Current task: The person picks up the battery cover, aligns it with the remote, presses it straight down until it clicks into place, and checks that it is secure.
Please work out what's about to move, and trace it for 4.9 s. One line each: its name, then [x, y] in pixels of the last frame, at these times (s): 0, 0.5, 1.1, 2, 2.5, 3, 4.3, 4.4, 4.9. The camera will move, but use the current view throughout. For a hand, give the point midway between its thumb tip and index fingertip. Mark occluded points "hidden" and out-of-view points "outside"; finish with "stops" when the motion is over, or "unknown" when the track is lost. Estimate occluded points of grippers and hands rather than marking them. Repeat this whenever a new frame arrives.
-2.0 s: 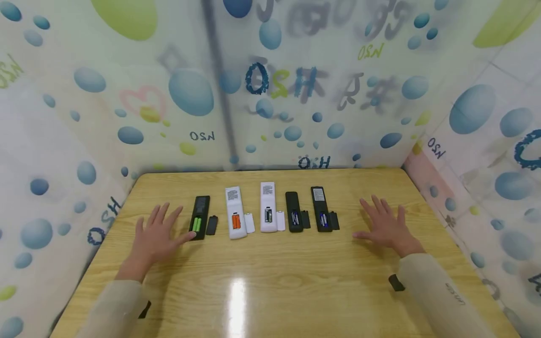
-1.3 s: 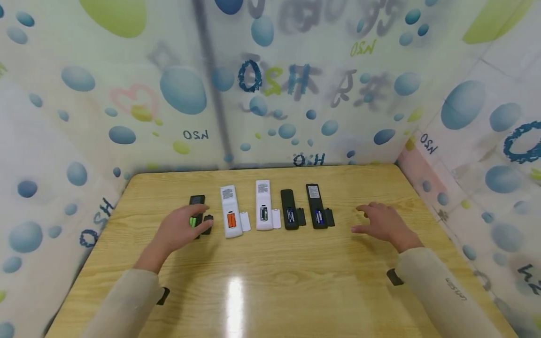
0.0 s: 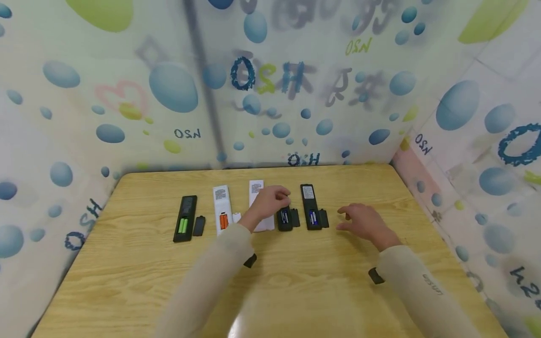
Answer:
black remote with white label: [310, 207] [310, 207] [310, 207] [314, 206] [314, 202] [306, 202] [277, 221] stops
black battery cover: [324, 218] [324, 218] [324, 217] [328, 222] [331, 220] [331, 224] [297, 234] [294, 235] [285, 239]
left hand: [286, 196] [299, 197] [304, 195] [310, 194] [309, 188] [299, 186] [271, 207] stops
right hand: [334, 220] [322, 216] [317, 215] [325, 216] [329, 215] [328, 218] [293, 229] [290, 230] [279, 234]

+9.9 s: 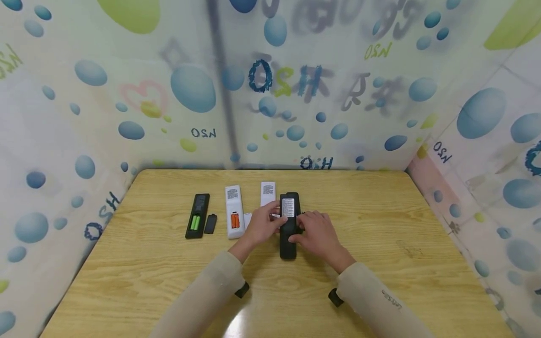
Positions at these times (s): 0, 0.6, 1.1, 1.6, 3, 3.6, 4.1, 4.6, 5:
black remote with white label: [288, 226] [288, 223] [289, 222] [289, 222] [328, 207] [330, 201] [329, 201] [331, 203] [330, 195]
left hand: [282, 210] [281, 210] [281, 210] [280, 209] [311, 195] [322, 197] [321, 199] [318, 199] [316, 193]
right hand: [288, 232] [288, 233] [288, 234] [288, 230] [340, 220] stops

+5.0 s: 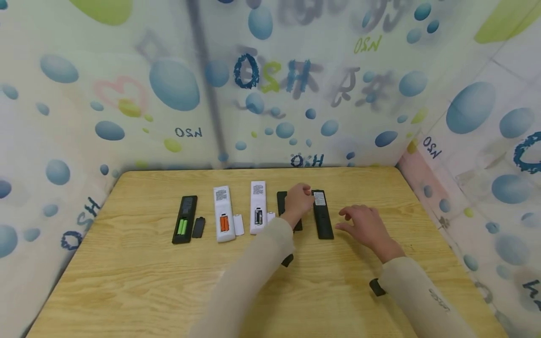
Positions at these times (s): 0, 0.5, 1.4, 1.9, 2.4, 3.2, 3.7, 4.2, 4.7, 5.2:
plain black rounded remote: [282, 206] [282, 206] [285, 214] [285, 214] [286, 214] [288, 212] [290, 206] [286, 211] [277, 219] [277, 224]
black battery cover: [298, 225] [298, 225] [297, 221] [296, 220] [297, 220] [302, 224] [307, 223] [304, 227] [289, 230] [279, 235]
left hand: [307, 192] [285, 189] [277, 194] [280, 196] [279, 196] [285, 197] [285, 190] [281, 192] [273, 200] [273, 206]
right hand: [335, 220] [315, 220] [294, 220] [292, 220] [292, 222] [295, 219] [301, 216] [299, 220] [284, 223] [275, 229]

